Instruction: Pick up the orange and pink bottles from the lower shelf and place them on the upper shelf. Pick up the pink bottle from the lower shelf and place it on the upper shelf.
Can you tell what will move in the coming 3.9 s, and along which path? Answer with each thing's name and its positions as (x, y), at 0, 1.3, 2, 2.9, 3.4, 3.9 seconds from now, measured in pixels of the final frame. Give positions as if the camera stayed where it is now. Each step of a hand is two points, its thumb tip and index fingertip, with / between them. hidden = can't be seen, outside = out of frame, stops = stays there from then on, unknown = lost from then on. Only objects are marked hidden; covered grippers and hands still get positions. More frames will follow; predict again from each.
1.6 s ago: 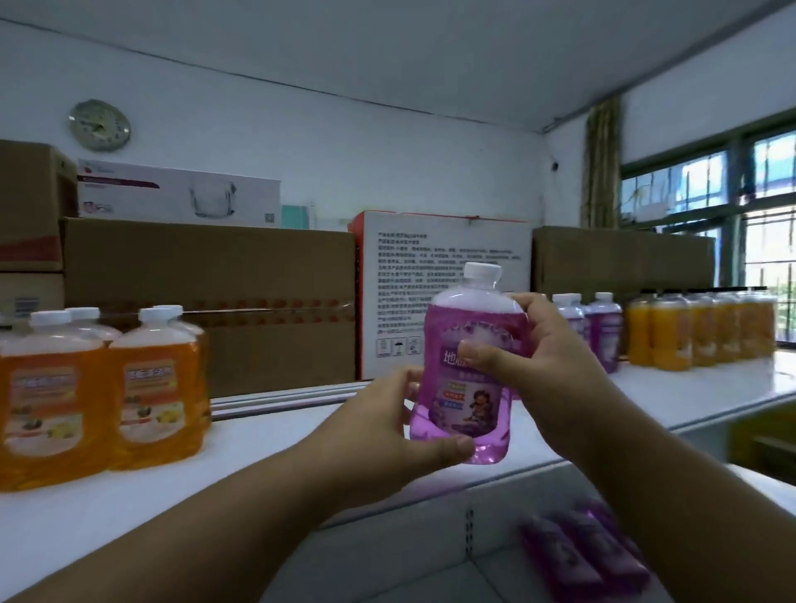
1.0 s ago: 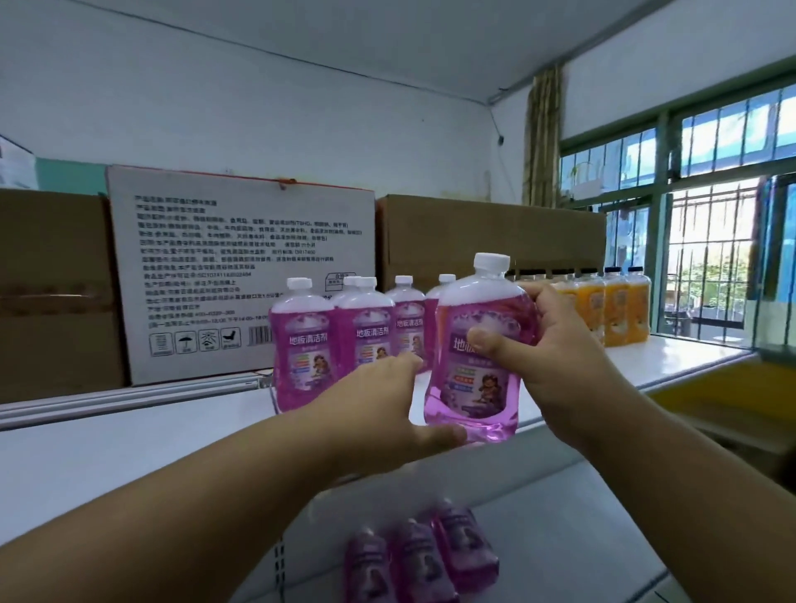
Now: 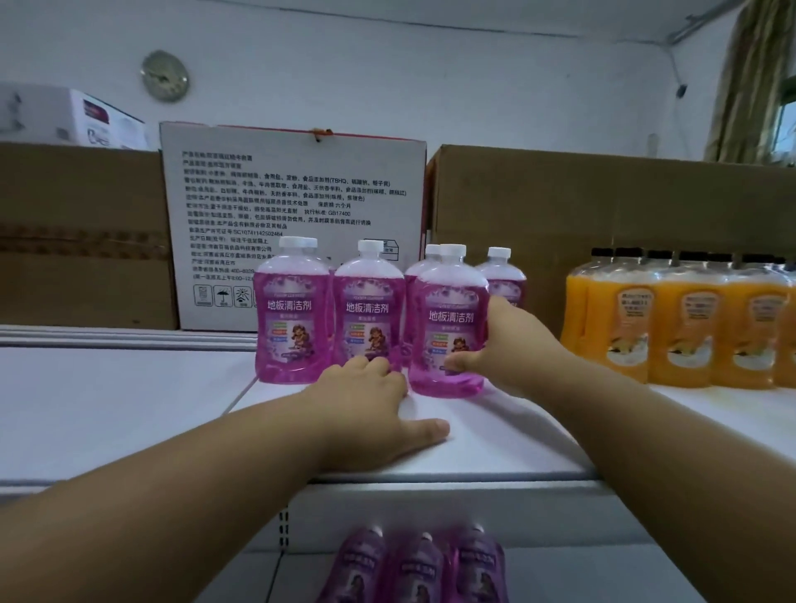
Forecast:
pink floor cleaner bottle: (356, 569) (356, 569) (356, 569) outside outside outside
pink floor cleaner bottle: (419, 573) (419, 573) (419, 573) (399, 586) outside outside
left hand: (447, 425)/(406, 390) (415, 601)/(415, 534) outside/(350, 598) outside outside outside
right hand: (439, 363)/(452, 321) (369, 474)/(425, 369) outside/(426, 577) outside/(396, 595) outside outside

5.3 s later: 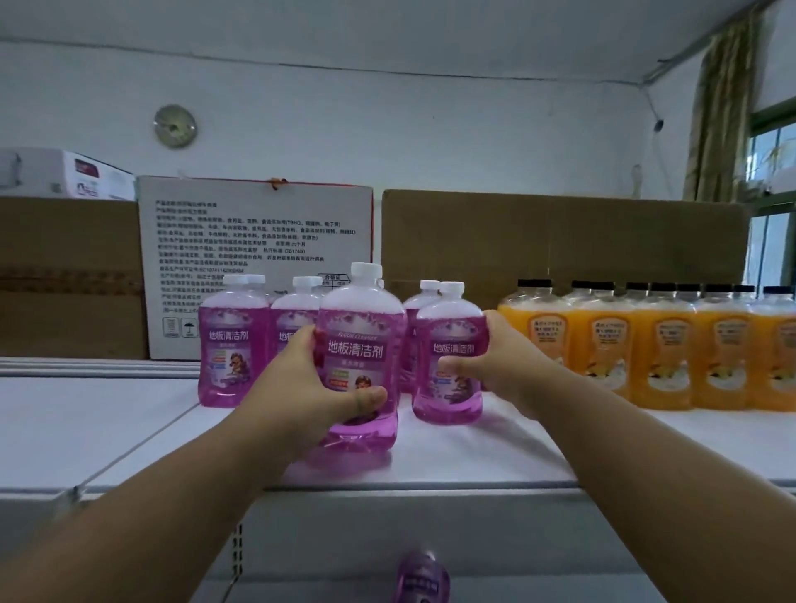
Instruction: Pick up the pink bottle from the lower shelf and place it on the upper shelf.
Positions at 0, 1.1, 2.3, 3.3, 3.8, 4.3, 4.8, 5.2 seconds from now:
pink floor cleaner bottle: (361, 361) (358, 369) (237, 354) (230, 361) stops
pink floor cleaner bottle: (449, 356) (433, 347) stops
pink floor cleaner bottle: (423, 581) (423, 581) (423, 581) (423, 581) (423, 581) outside outside outside
left hand: (386, 401)/(352, 347) (391, 416)/(351, 368) (193, 436)/(210, 414) outside outside/(386, 601) outside outside outside
right hand: (432, 366)/(444, 329) (416, 314)/(433, 310) (195, 377)/(225, 332) (168, 547)/(232, 467) outside outside outside outside/(147, 492)

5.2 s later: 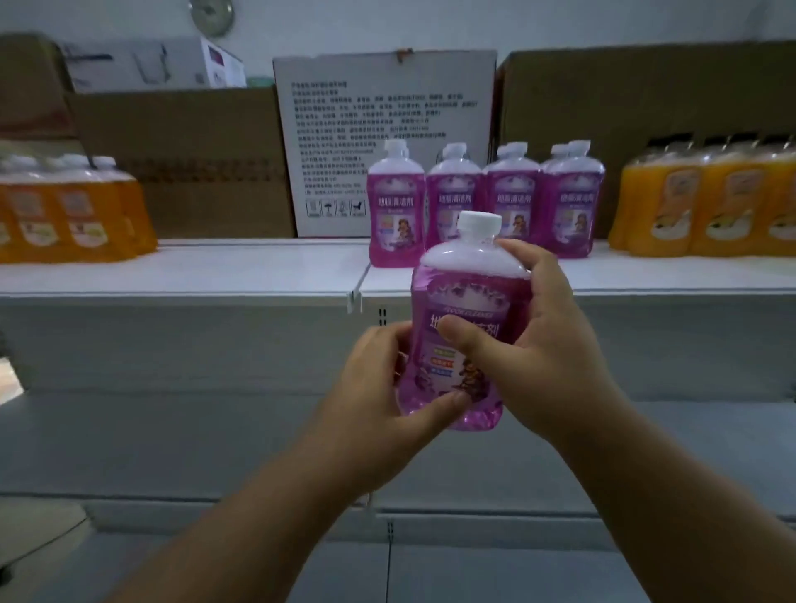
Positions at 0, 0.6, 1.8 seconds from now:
pink floor cleaner bottle: (465, 327) (492, 185) (456, 209)
left hand: (471, 404)/(441, 338) (483, 272)/(429, 269) (477, 279)/(424, 267)
right hand: (441, 320)/(488, 246) (470, 173)/(505, 118) (452, 234)/(477, 208)

